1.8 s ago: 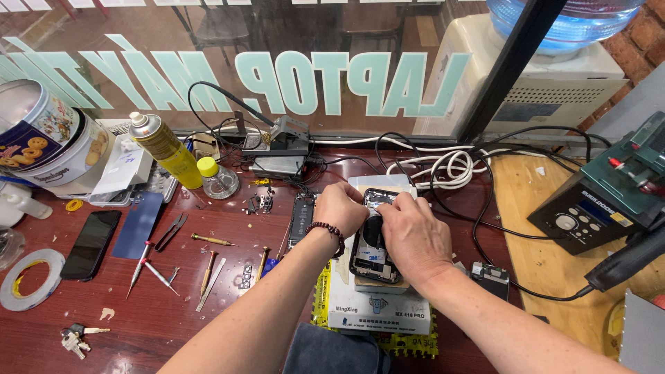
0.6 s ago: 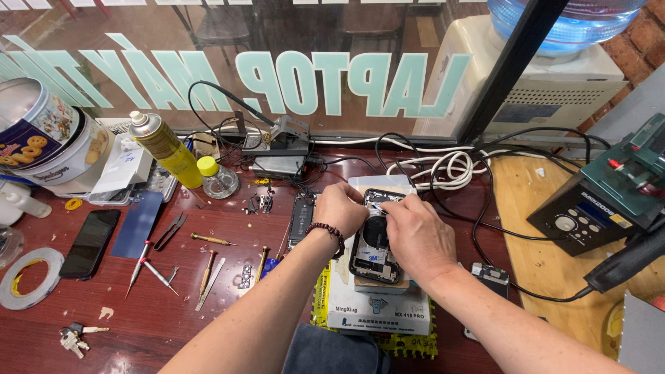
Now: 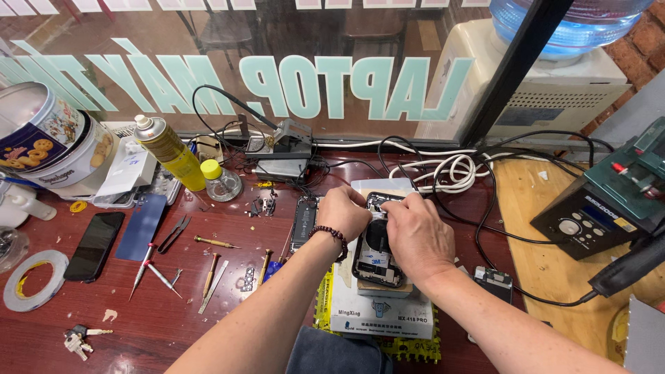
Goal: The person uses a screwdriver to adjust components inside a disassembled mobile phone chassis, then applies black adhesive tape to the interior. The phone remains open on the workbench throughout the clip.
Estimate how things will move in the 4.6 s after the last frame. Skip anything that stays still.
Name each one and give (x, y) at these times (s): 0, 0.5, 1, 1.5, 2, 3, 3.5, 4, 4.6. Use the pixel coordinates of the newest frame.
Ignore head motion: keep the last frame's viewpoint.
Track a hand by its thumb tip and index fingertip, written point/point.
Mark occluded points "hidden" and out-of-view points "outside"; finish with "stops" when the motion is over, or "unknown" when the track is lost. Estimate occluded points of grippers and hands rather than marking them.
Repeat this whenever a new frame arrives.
thin metal screwdriver: hidden hidden hidden (453, 209) (399, 208) hidden hidden hidden hidden
left hand: (368, 216)/(361, 205) (370, 208)/(362, 208) (366, 208)/(360, 205) (371, 202)/(357, 202) (365, 213)/(355, 210) (360, 220)/(361, 210) stops
right hand: (389, 215)/(385, 207) (397, 217)/(393, 210) (411, 211)/(406, 205) (455, 215)/(450, 215) (398, 215)/(397, 203) (384, 226)/(381, 219) stops

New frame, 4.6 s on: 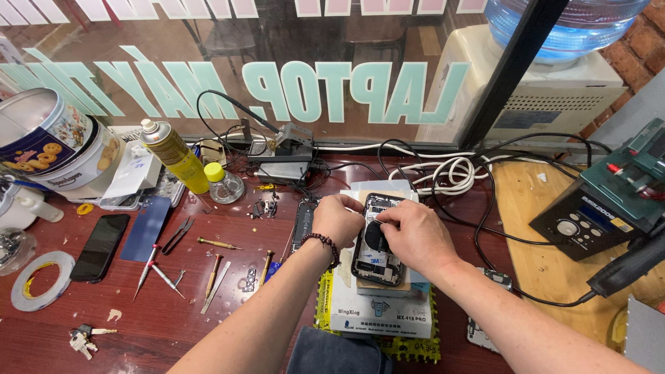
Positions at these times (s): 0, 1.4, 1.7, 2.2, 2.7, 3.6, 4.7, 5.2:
open phone chassis: (377, 241) (377, 240) (377, 241) (373, 239) (381, 240) (380, 198) (385, 241) (386, 243)
thin metal screwdriver: hidden hidden hidden hidden hidden (455, 233) (409, 211) (413, 213)
left hand: (361, 221)/(361, 212) (361, 221)/(362, 212) (361, 221)/(362, 212) (360, 221)/(362, 212) (360, 226)/(359, 221) (358, 197)/(349, 197) (369, 217)/(346, 202) (375, 217)/(349, 188)
right hand: (384, 226)/(379, 221) (385, 225)/(380, 219) (384, 225)/(381, 219) (383, 223)/(379, 218) (452, 209)/(457, 226) (437, 208)/(425, 207) (408, 217)/(407, 206) (413, 217)/(413, 209)

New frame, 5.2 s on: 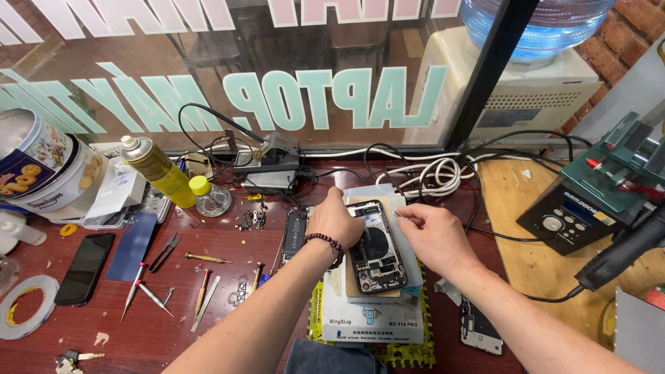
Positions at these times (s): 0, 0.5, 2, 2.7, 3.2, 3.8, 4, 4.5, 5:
left hand: (363, 221)/(336, 193) (363, 220)/(332, 193) (361, 222)/(340, 202) (347, 227)/(342, 206) stops
right hand: (400, 219)/(400, 211) (399, 219)/(396, 206) (387, 227)/(382, 219) (379, 232)/(375, 225) (379, 230)/(376, 225) (379, 227)/(375, 225) stops

